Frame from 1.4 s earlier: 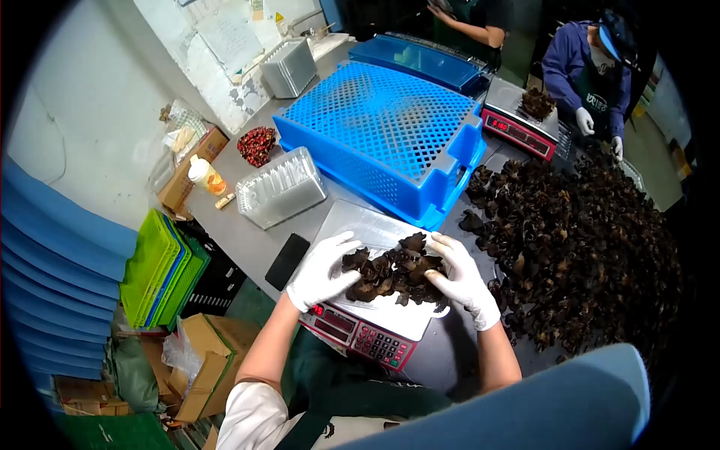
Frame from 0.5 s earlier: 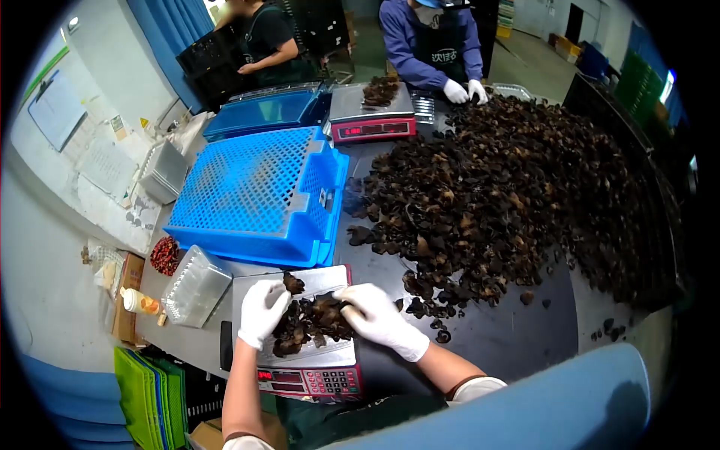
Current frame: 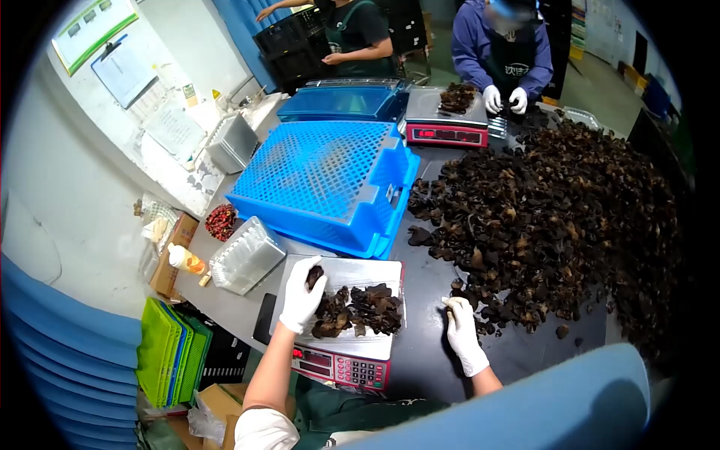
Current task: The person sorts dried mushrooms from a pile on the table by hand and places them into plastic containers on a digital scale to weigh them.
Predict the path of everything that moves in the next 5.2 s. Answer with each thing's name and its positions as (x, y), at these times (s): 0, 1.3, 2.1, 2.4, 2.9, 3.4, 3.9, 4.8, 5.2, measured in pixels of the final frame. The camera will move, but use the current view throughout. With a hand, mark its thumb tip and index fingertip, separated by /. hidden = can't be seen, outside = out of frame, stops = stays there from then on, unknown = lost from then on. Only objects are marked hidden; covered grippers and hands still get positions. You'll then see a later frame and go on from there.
clear plastic mushroom tray: (354, 312) (354, 312) (354, 312) (354, 312) (354, 312) (354, 312) (351, 311) (325, 248) (310, 187)
left hand: (324, 278)/(319, 259) (305, 308)/(293, 286) (308, 317)/(288, 298) (327, 326)/(309, 309) (323, 331)/(302, 313) (274, 328)/(260, 312) (292, 320)/(292, 310) (283, 280)/(280, 272) (282, 223)/(273, 216)
right hand: (450, 314)/(445, 302) (409, 332)/(405, 315) (392, 320)/(391, 299) (371, 312)/(368, 296) (411, 288)/(411, 283) (441, 303)/(443, 288) (405, 321)/(406, 304) (370, 241)/(371, 222) (369, 216)/(369, 206)

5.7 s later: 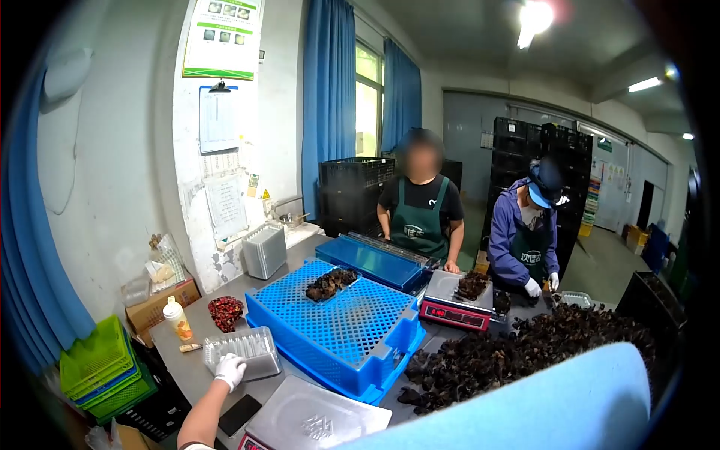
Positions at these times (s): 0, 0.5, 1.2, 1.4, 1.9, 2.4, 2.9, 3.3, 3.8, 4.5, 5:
clear plastic mushroom tray: (243, 352) (245, 352) (314, 420) (324, 432) stops
left hand: (245, 366)/(244, 362) (237, 360)/(236, 360) (285, 432)/(288, 431) outside/(304, 433) outside outside outside outside outside outside outside
right hand: (435, 417)/(431, 412) outside/(435, 447) outside outside outside outside outside outside outside outside outside

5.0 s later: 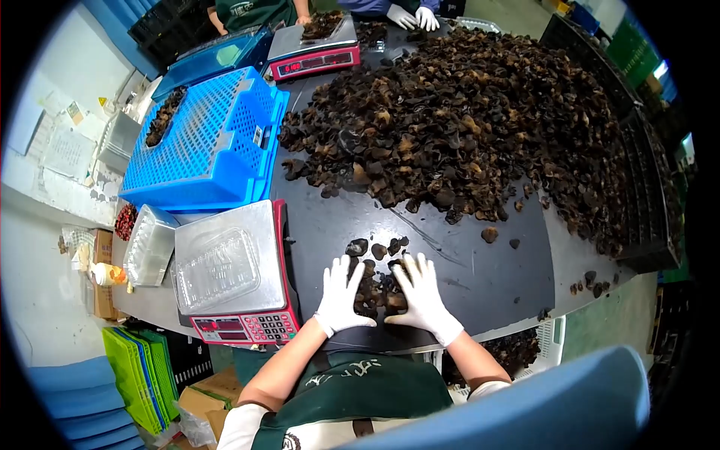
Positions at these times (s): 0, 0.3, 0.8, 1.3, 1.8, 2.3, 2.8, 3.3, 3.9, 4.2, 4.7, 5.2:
handful of dark mushrooms: (367, 299) (370, 308) (267, 274) (231, 266) (201, 273) hidden hidden hidden hidden hidden hidden hidden
handful of dark mushrooms: (394, 297) (396, 299) (415, 263) (250, 246) (223, 264) hidden hidden hidden hidden hidden hidden hidden
handful of dark mushrooms: hidden hidden hidden hidden hidden hidden hidden (362, 260) (375, 270) (331, 267) (354, 283) (293, 285)
handful of dark mushrooms: hidden hidden hidden hidden hidden (368, 274) (376, 268) (428, 270) (395, 261) (415, 251) (405, 269) (397, 305)
left hand: (373, 323)/(360, 263) (373, 322)/(376, 302) (277, 273)/(274, 264) (234, 269)/(231, 258) (211, 288)/(193, 261) (340, 332)/(337, 301) (348, 308)/(347, 304) (364, 254)/(369, 244) (379, 269)/(380, 262) (323, 251)/(333, 246) (361, 286)/(361, 270) (359, 274)/(361, 268)
right hand: (390, 318)/(395, 267) (400, 316)/(391, 300) (423, 248)/(406, 246) (239, 260)/(233, 244) (232, 274)/(217, 244) (364, 289)/(365, 243) (374, 273)/(370, 263) (422, 272)/(426, 261) (394, 264)/(393, 251) (413, 255)/(414, 248) (394, 272)/(399, 269) (390, 309)/(386, 299)

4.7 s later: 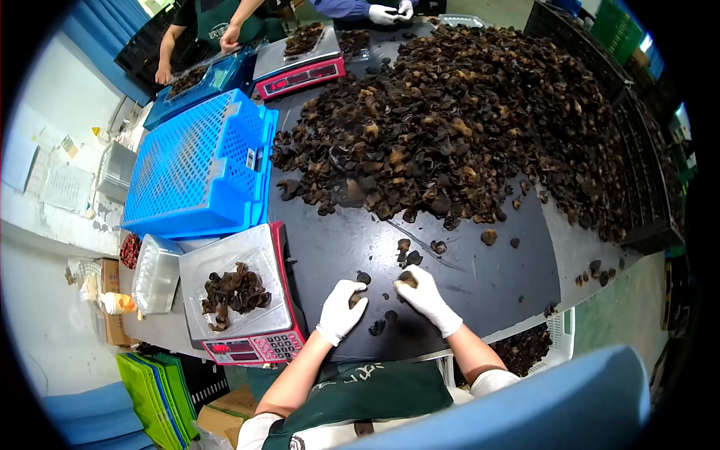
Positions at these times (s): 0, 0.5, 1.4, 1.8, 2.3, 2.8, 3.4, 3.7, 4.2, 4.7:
handful of dark mushrooms: (357, 298) (297, 306) (191, 311) hidden hidden hidden hidden hidden hidden hidden
handful of dark mushrooms: (406, 280) (401, 316) (236, 296) hidden hidden hidden hidden hidden hidden hidden
left hand: (364, 300)/(363, 286) (361, 289)/(363, 284) (196, 311)/(188, 302) (198, 311)/(188, 294) (216, 316)/(188, 285) (250, 321)/(221, 281) (352, 332)/(348, 299) (368, 310)/(367, 295) (359, 301)/(360, 289) (351, 306)/(354, 294)
right hand: (395, 284)/(400, 280) (394, 320)/(390, 311) (232, 298)/(216, 288) (234, 324)/(199, 298) (232, 301)/(214, 274) (278, 276)/(266, 252) (402, 238)/(403, 222) (377, 292)/(379, 277) (372, 308)/(370, 293) (376, 312)/(373, 300)

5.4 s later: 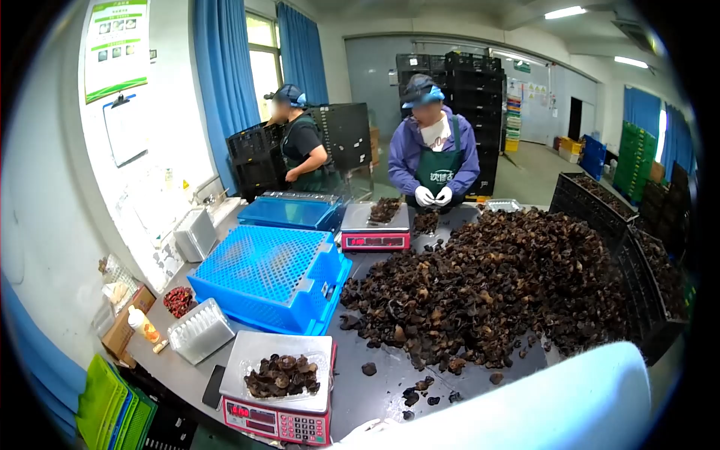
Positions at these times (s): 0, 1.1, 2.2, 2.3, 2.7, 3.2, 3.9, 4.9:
brown dried mushroom piece: hidden hidden (320, 363) (323, 364) (359, 403) hidden hidden hidden
left hand: (380, 408)/(384, 404) (380, 413)/(385, 412) (342, 362)/(331, 336) (343, 363)/(326, 332) (376, 412)/(379, 396) (295, 373)/(281, 358) (229, 362)/(227, 350) (288, 385)/(283, 364)
right hand: (393, 424)/(393, 416) (386, 420)/(387, 416) (457, 355)/(466, 338) (452, 355)/(462, 338) (402, 403)/(404, 383) (385, 414)/(387, 397) (347, 403)/(344, 384) (297, 380)/(293, 357)

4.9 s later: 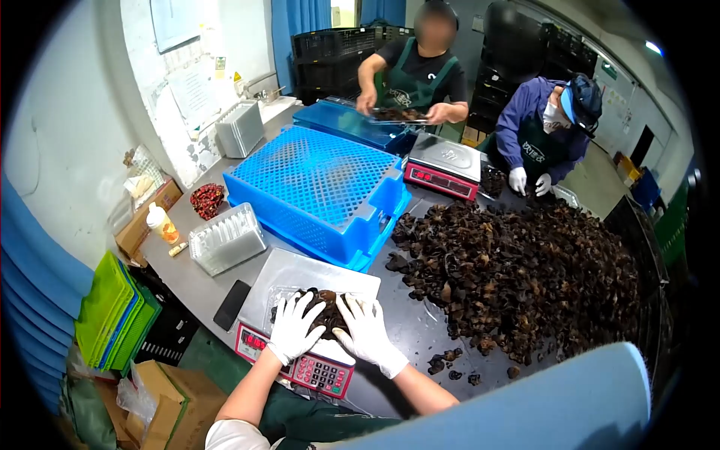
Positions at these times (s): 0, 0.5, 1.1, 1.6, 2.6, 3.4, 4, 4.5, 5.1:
clear plastic mushroom tray: (323, 316) (323, 316) (316, 308) (304, 219) (320, 152) stops
clear plastic mushroom tray: hidden hidden hidden hidden (227, 238) (305, 307) stops
brown dried mushroom piece: hidden hidden hidden hidden hidden (484, 378) (493, 392) (498, 353) hidden
left hand: (322, 329)/(323, 304) (242, 307)/(235, 286) (268, 314)/(269, 307) (266, 239)/(264, 231) (222, 246)/(221, 247) (327, 348)/(334, 332) (438, 368)/(444, 362) (454, 384)/(460, 378) (457, 345)/(453, 337)
right hand: (337, 328)/(340, 300) (397, 322)/(395, 310) (368, 326)/(371, 309) (355, 227)/(357, 220) (427, 347)/(422, 343) (457, 364)/(462, 350) (486, 386)/(491, 386) (493, 351)/(499, 346) (482, 339)/(496, 324)

